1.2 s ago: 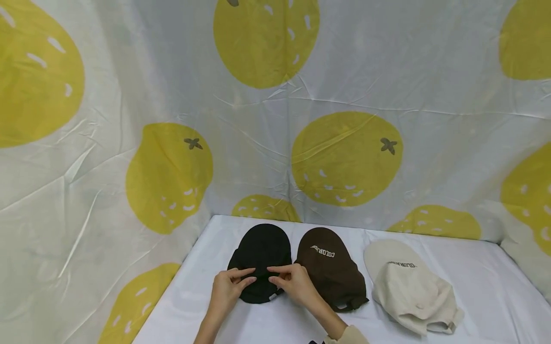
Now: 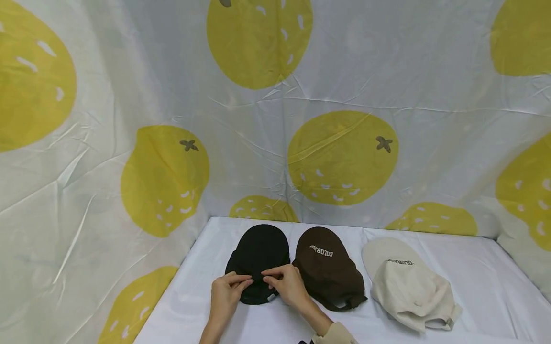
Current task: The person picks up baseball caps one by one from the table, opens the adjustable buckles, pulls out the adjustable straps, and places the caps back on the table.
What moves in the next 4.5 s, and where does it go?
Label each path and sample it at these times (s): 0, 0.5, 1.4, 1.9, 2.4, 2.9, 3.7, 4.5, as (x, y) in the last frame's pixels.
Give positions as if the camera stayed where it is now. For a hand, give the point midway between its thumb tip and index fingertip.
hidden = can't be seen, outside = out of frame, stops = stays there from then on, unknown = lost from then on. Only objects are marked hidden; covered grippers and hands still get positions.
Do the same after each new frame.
black baseball cap: (259, 264) (259, 264) (260, 272) (261, 287) (266, 297) (270, 302) (269, 301) (266, 297)
left hand: (246, 282) (246, 283) (247, 275) (250, 272) (252, 272) (254, 273) (252, 272) (248, 264)
right hand: (256, 277) (256, 278) (258, 272) (262, 268) (266, 268) (279, 272) (302, 306) (299, 322)

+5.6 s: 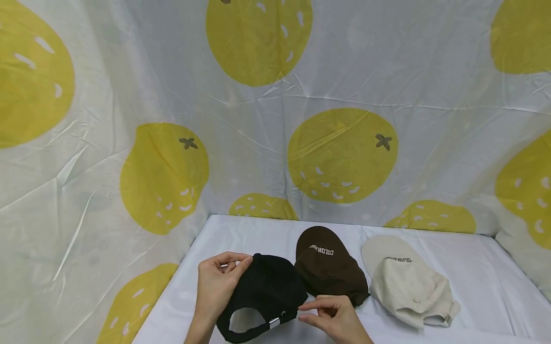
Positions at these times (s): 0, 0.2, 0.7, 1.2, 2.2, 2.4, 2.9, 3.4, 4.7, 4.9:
black baseball cap: (264, 292) (264, 293) (263, 293) (263, 293) (260, 285) (260, 283) (261, 281) (264, 274) (256, 267) (257, 267)
left hand: (246, 260) (245, 260) (245, 260) (245, 260) (245, 256) (245, 254) (245, 253) (250, 262) (290, 277) (291, 276)
right hand: (296, 314) (295, 317) (292, 320) (291, 323) (295, 299) (295, 295) (292, 288) (293, 279) (294, 274) (295, 274)

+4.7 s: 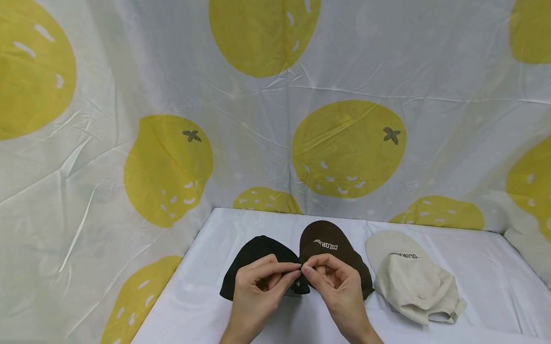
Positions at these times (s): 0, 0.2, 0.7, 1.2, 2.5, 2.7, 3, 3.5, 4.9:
black baseball cap: (260, 263) (260, 263) (259, 262) (261, 264) (269, 266) (270, 265) (272, 263) stops
left hand: (294, 273) (295, 273) (291, 271) (296, 267) (293, 253) (293, 252) (295, 251) (297, 249) (297, 255)

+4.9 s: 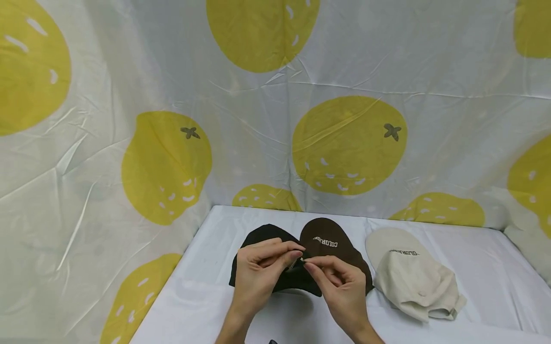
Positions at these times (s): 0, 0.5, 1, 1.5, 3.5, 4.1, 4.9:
left hand: (296, 253) (288, 249) (281, 243) (279, 242) (249, 231) (243, 232) (252, 238)
right hand: (302, 266) (303, 264) (302, 264) (300, 265) (296, 273) (291, 274) (293, 270)

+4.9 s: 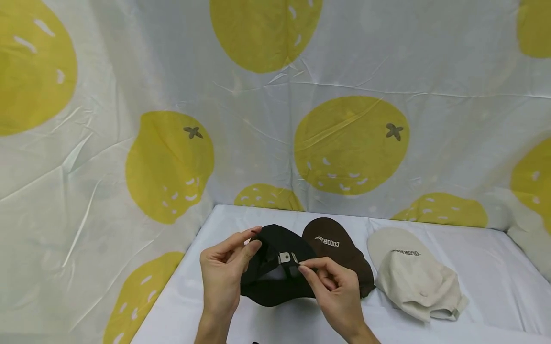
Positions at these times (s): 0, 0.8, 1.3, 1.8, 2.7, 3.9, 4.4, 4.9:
black baseball cap: (278, 265) (280, 263) (281, 264) (285, 278) (291, 287) stops
left hand: (254, 238) (268, 261) (268, 259) (272, 259) (281, 266) (279, 279) (277, 277) (275, 272)

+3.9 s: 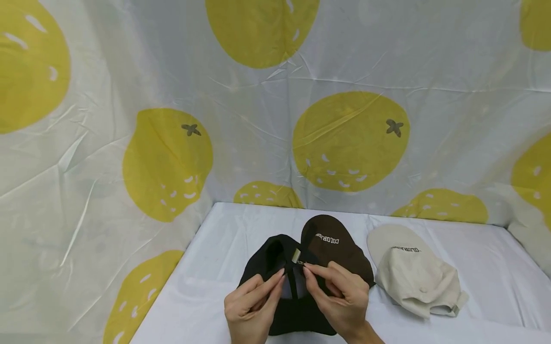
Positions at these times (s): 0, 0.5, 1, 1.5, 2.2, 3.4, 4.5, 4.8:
black baseball cap: (288, 285) (288, 284) (289, 284) (289, 284) (287, 285) (291, 284) (295, 289) (298, 289)
left hand: (278, 278) (276, 276) (274, 271) (276, 273) (281, 280) (254, 298) (260, 313) (261, 311)
right hand: (300, 271) (299, 272) (298, 271) (298, 271) (300, 274) (319, 256) (329, 277) (337, 286)

